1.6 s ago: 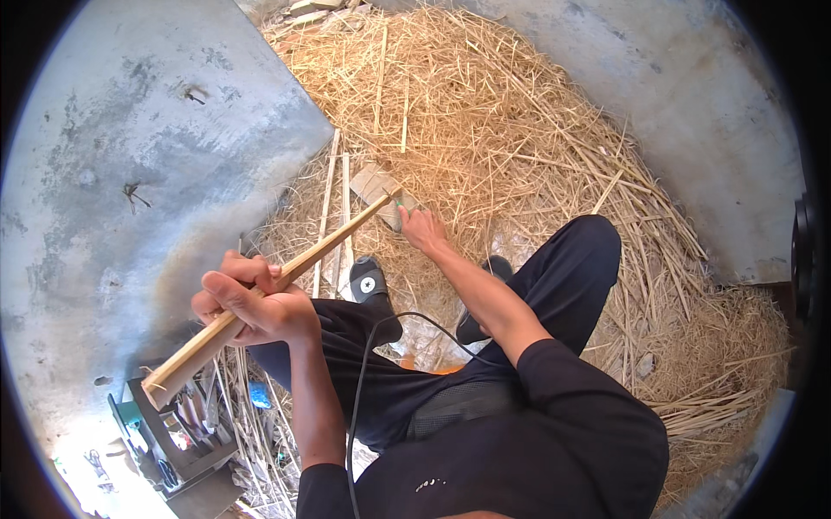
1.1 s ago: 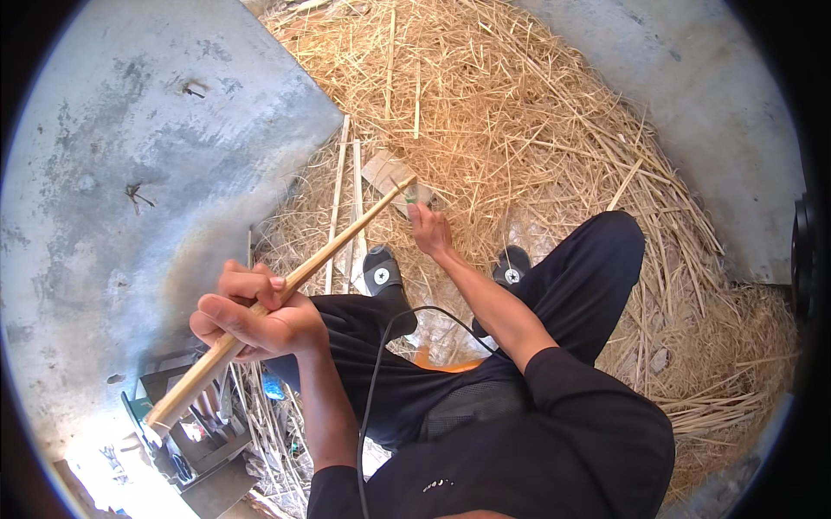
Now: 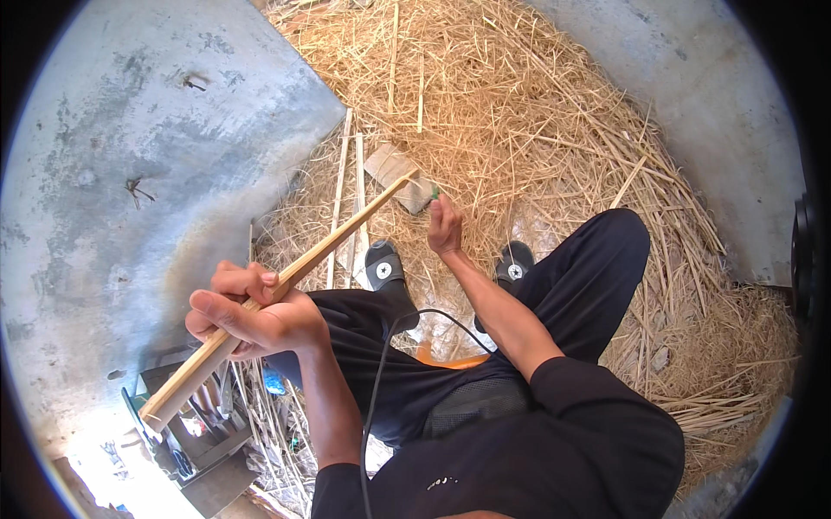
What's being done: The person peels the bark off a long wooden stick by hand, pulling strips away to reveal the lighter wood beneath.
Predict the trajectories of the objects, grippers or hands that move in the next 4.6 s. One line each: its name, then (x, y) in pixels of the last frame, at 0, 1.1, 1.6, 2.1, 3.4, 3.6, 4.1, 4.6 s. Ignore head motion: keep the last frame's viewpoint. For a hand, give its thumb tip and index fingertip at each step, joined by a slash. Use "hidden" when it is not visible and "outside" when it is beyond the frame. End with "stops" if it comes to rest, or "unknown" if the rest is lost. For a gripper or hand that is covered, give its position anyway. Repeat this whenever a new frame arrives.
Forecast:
long wooden stick: (291, 274) (296, 282) (312, 292) (317, 292) (330, 292) (334, 295) (317, 292) (267, 277)
green-handled knife: (434, 193) (418, 190) (382, 239) (419, 223) (399, 224) (425, 208) (440, 199) (391, 210)
left hand: (192, 296)/(223, 306) (213, 298)/(238, 306) (266, 315)/(270, 317) (283, 307)/(287, 309) (296, 317)/(289, 320) (296, 317)/(289, 320) (283, 303)/(286, 306) (229, 273)/(236, 283)
right hand: (431, 199)/(432, 207) (423, 200)/(421, 210) (390, 251)/(407, 262) (430, 233)/(436, 250) (413, 228)/(419, 248) (430, 214)/(438, 234) (441, 201)/(451, 212) (406, 214)/(410, 222)

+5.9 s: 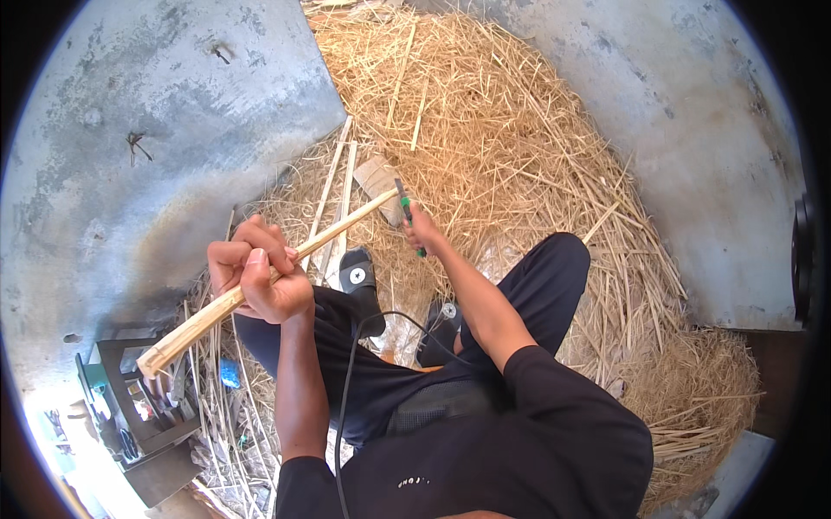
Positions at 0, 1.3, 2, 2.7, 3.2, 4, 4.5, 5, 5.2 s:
long wooden stick: (300, 252) (314, 238) (324, 252) (311, 246) (306, 243) (314, 246) (326, 247) (333, 248) (340, 245)
green-handled knife: (405, 205) (395, 199) (398, 218) (398, 205) (411, 218) (376, 215) (373, 224) (400, 215) (377, 225)
left hand: (251, 254)/(255, 263) (226, 230)/(238, 250) (245, 269)/(282, 280) (223, 250)/(263, 284) (215, 239)/(254, 271) (239, 239)/(272, 276) (261, 247)/(280, 276) (271, 246)/(291, 282) (278, 243)/(296, 281)
right hand: (410, 199)/(413, 212) (397, 209)/(395, 224) (399, 225)/(402, 239) (401, 209)/(403, 229) (418, 208)/(423, 217) (388, 227)/(393, 245) (390, 227)/(387, 239) (404, 221)/(403, 241) (392, 226)/(388, 247)

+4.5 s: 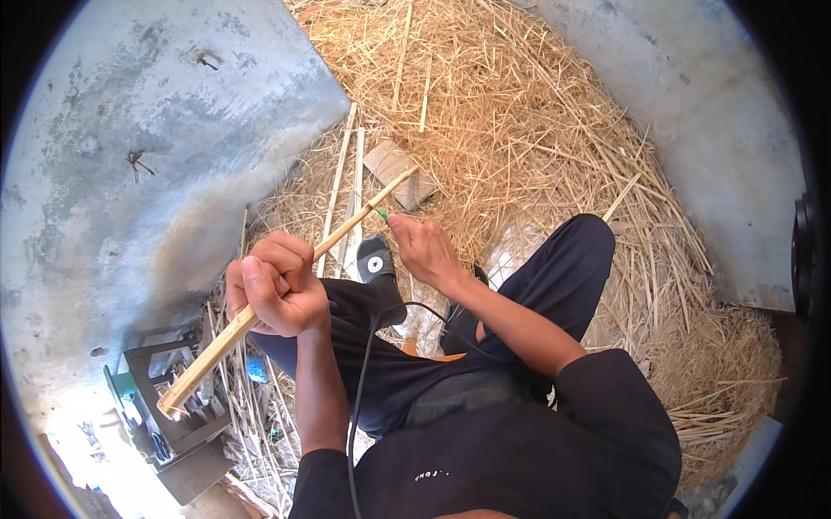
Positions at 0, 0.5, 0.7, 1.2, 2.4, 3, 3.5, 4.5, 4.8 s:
green-handled knife: (382, 214) (410, 201) (386, 214) (403, 199) (442, 194) (391, 206) (389, 207) (390, 216) (382, 225)
left hand: (249, 261)/(273, 287) (257, 260)/(284, 293) (263, 257)/(288, 292) (262, 259)/(291, 286) (241, 254)/(268, 281) (267, 262)/(287, 290) (268, 257)/(286, 288) (271, 270)/(289, 291) (281, 269)/(296, 291)
right hand: (398, 216)/(398, 228) (415, 207)/(417, 227) (401, 214)/(401, 236) (411, 202)/(417, 224) (443, 196)/(450, 211) (404, 216)/(412, 241) (401, 214)/(402, 223) (399, 222)/(410, 249) (396, 227)/(405, 244)

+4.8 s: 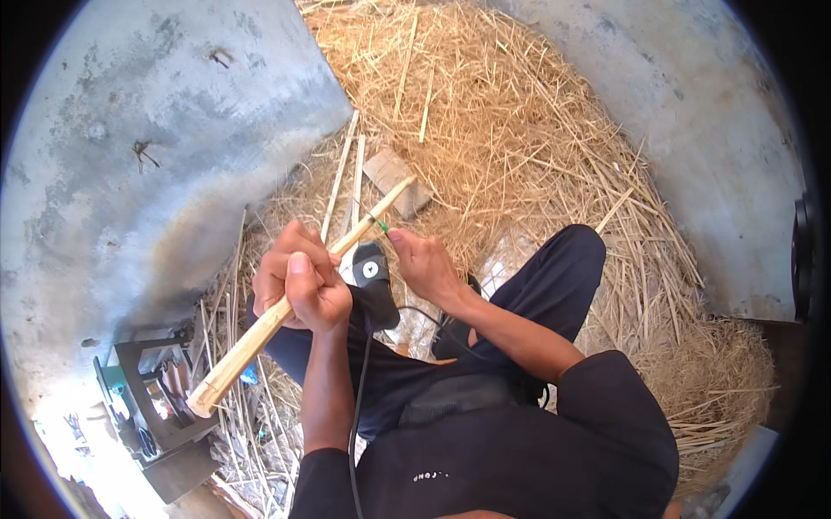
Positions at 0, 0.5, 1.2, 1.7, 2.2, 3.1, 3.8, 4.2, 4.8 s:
long wooden stick: (335, 252) (308, 256) (336, 257) (330, 256) (315, 253) (321, 252) (327, 256) (357, 249) (363, 249)
green-handled knife: (383, 226) (383, 219) (392, 218) (421, 204) (440, 226) (376, 224) (362, 224) (390, 226) (388, 226)
left hand: (290, 254)/(303, 278) (260, 256)/(275, 278) (294, 264)/(305, 281) (284, 258)/(295, 277) (268, 257)/(279, 276) (283, 259)/(292, 279) (289, 248)/(300, 265) (320, 245)/(330, 263) (334, 245)/(343, 260)
right hand: (397, 228)/(404, 246) (388, 229)/(399, 248) (402, 219)/(412, 240) (420, 204)/(427, 225) (442, 220)/(447, 235) (387, 234)/(397, 249) (380, 229)/(391, 244) (402, 237)/(405, 248) (408, 231)/(413, 253)

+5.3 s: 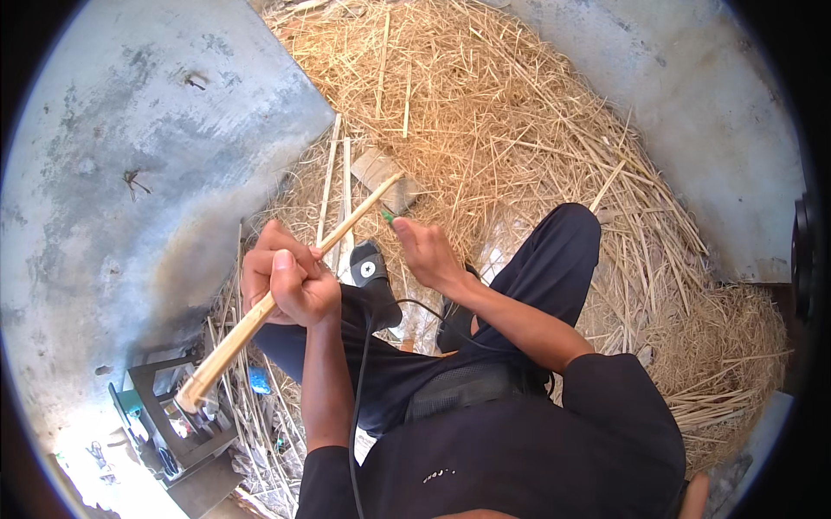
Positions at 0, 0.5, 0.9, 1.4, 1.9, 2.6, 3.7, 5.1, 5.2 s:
long wooden stick: (321, 248) (295, 251) (298, 254) (311, 252) (297, 251) (302, 249) (287, 261) (298, 259) (303, 259)
left hand: (276, 252)/(293, 274) (244, 257)/(265, 275) (238, 256)/(266, 278) (252, 254)/(276, 278) (229, 255)/(260, 266) (239, 249)/(269, 267) (249, 275)/(262, 289) (265, 282)/(275, 294) (269, 279)/(278, 291)
right hand: (401, 222)/(400, 235) (405, 220)/(401, 224) (396, 225)/(396, 227) (398, 230)/(399, 234) (398, 211)/(401, 217) (406, 210)/(408, 213) (386, 229)/(396, 238) (404, 207)/(408, 218) (404, 210)/(408, 220)

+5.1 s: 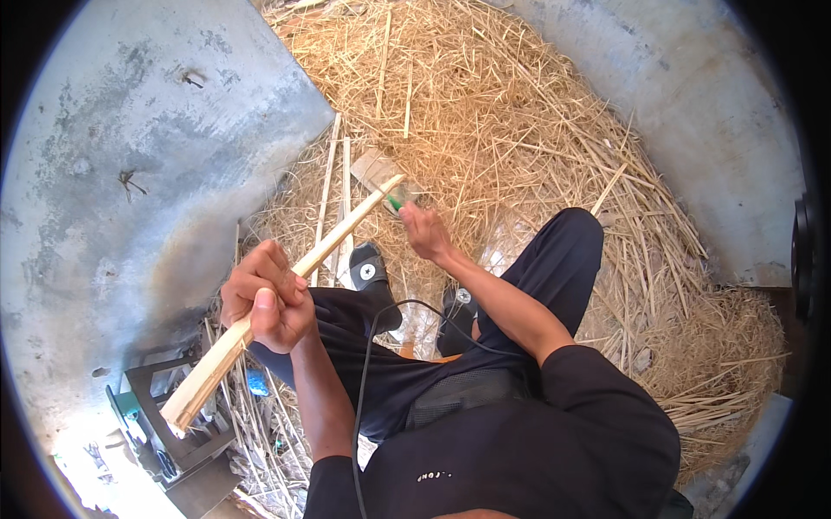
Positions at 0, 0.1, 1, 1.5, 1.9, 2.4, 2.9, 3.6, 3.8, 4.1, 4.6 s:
long wooden stick: (301, 269) (307, 269) (299, 267) (292, 266) (295, 275) (309, 277) (309, 273) (318, 258) (313, 258) (320, 253) (290, 253)
green-handled knife: (393, 202) (398, 205) (386, 208) (379, 207) (380, 209) (404, 203) (388, 210) (386, 207) (395, 191) (435, 223) (382, 194)
left hand: (267, 294)/(277, 305) (272, 291)/(280, 302) (263, 296)/(257, 288) (253, 288)/(256, 290) (261, 286)/(263, 289) (285, 290)/(284, 294) (273, 290)/(273, 293) (284, 265)/(284, 270) (279, 262)/(278, 267) (284, 262)/(285, 268) (254, 272)/(257, 276)
right hand: (406, 209)/(411, 220) (406, 213)/(410, 223) (397, 213)/(398, 224) (393, 220)/(399, 229) (392, 217)/(401, 227) (414, 212)/(415, 225) (398, 214)/(403, 228) (403, 212)/(407, 226) (401, 198)/(409, 218) (430, 220)/(437, 228) (395, 204)/(404, 222)

